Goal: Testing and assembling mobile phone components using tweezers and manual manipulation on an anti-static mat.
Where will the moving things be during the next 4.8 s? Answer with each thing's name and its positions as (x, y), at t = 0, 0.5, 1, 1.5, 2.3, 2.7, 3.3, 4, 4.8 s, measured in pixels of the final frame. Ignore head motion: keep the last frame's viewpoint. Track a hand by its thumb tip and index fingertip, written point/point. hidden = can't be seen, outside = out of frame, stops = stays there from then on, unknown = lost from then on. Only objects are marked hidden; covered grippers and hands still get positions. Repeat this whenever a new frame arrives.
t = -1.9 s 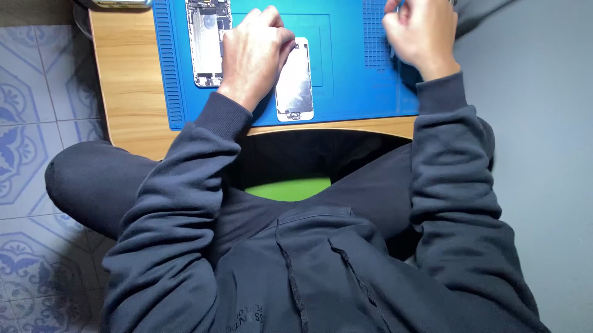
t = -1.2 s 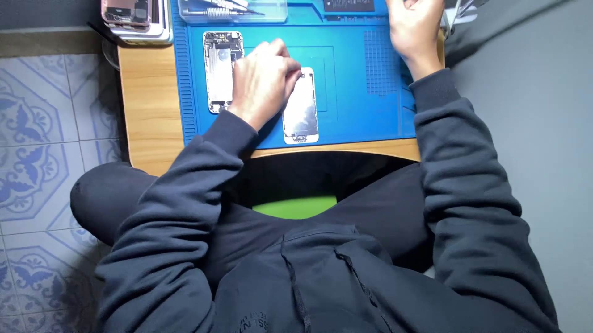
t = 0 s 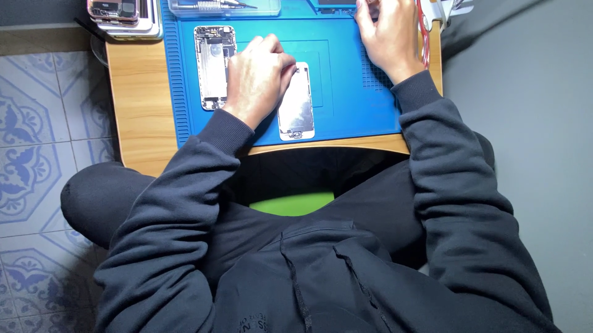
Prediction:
metal tweezers: hidden hidden (364, 22) (364, 32) (369, 27) (364, 36) (364, 37) (323, 84) (324, 80)
right hand: outside/(363, 4) outside/(362, 6) (350, 22)/(350, 27) (349, 29)/(349, 32) (355, 27)/(352, 30) (352, 34)/(352, 37) (350, 36)/(351, 40) (310, 79)/(311, 77) (312, 77)/(313, 75)

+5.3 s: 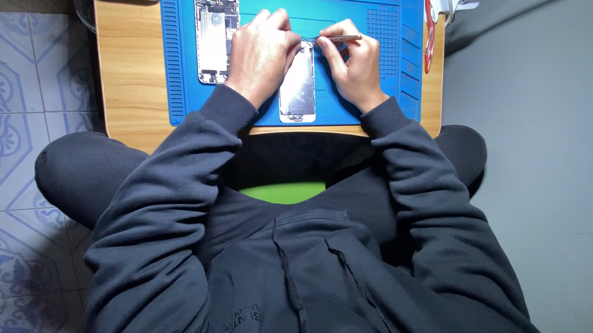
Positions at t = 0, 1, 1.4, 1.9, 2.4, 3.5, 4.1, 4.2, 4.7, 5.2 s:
metal tweezers: (334, 39) (334, 39) (336, 55) (336, 38) (336, 37) (331, 67) stops
right hand: (321, 38)/(321, 38) (322, 37)/(322, 38) (324, 49)/(326, 48) (322, 35)/(323, 36) (324, 35)/(324, 35) (319, 60)/(320, 58) stops

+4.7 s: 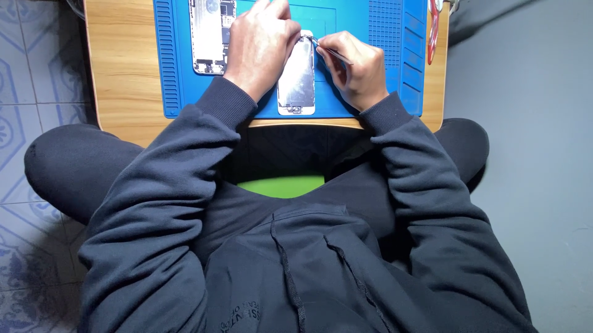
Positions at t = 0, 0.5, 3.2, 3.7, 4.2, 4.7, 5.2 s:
metal tweezers: (333, 53) (333, 52) hidden hidden (397, 30) stops
small blue screwdriver: hidden hidden outside (355, 15) (345, 15) (341, 14) (330, 1)
right hand: (319, 48)/(322, 47) (319, 47)/(322, 46) outside (354, 11)/outside (335, 23)/(348, 18) (334, 26)/(344, 11) (316, 11)/outside

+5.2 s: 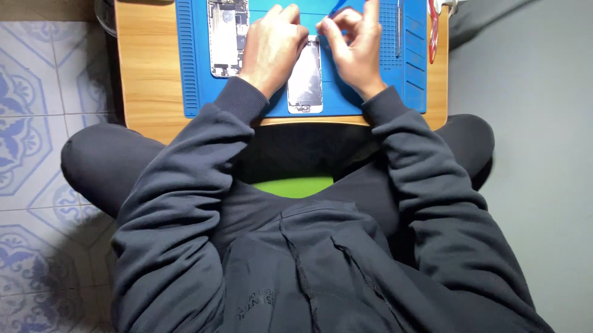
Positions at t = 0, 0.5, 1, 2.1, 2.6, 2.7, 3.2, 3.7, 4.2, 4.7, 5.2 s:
small blue screwdriver: (335, 9) (328, 16) (327, 17) (320, 21) (316, 20) (318, 20) (314, 26) stops
right hand: (323, 19)/outside (317, 25)/outside (316, 27)/(332, 2) (317, 26)/(319, 15) (317, 21)/(319, 16) (315, 20)/(320, 15) (317, 18)/(319, 17) (320, 20)/(322, 18) (319, 16)/(330, 24) unknown

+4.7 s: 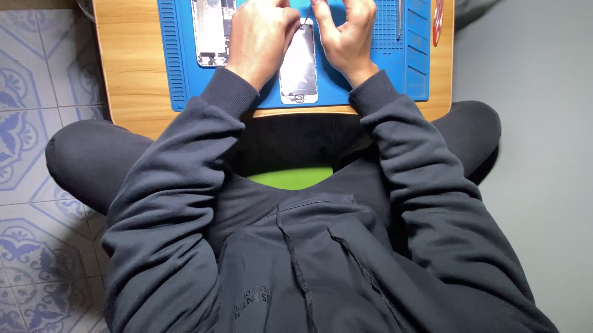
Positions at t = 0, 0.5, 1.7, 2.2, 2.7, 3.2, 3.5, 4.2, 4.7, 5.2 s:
white phone screen assembly with metal backplate: (298, 61) (298, 61) (298, 61) (298, 61) (298, 61) (298, 63) (305, 85) (306, 75) (311, 48) (308, 75)
small blue screwdriver: (309, 8) (309, 10) hidden hidden (358, 4) outside (327, 26) (340, 31) (361, 39) (356, 62)

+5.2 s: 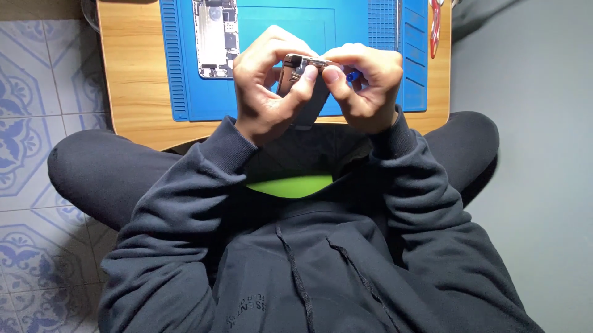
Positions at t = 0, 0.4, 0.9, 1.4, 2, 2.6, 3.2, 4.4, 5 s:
white phone screen assembly with metal backplate: (305, 88) (304, 98) (301, 95) (301, 97) (300, 96) (302, 83) (295, 75) stops
small blue screwdriver: (352, 76) (354, 72) (347, 62) (347, 59) (343, 56) (353, 67) (339, 55) (336, 61) (347, 28)
left hand: (314, 65)/(313, 63) (312, 64)/(311, 72) (310, 59)/(310, 57) (306, 56)/(306, 57) (303, 55)/(297, 62) (308, 59)/(310, 61) (292, 37)/(292, 30) (295, 93)/(288, 30) (295, 86)/(277, 37)
right hand: (328, 69)/(323, 64) (326, 68)/(328, 69) (324, 56)/(320, 64) (327, 53)/(318, 64) (321, 53)/(315, 61) (328, 65)/(322, 68) (310, 52)/(315, 54) (310, 69)/(321, 68) (353, 23)/(333, 34)

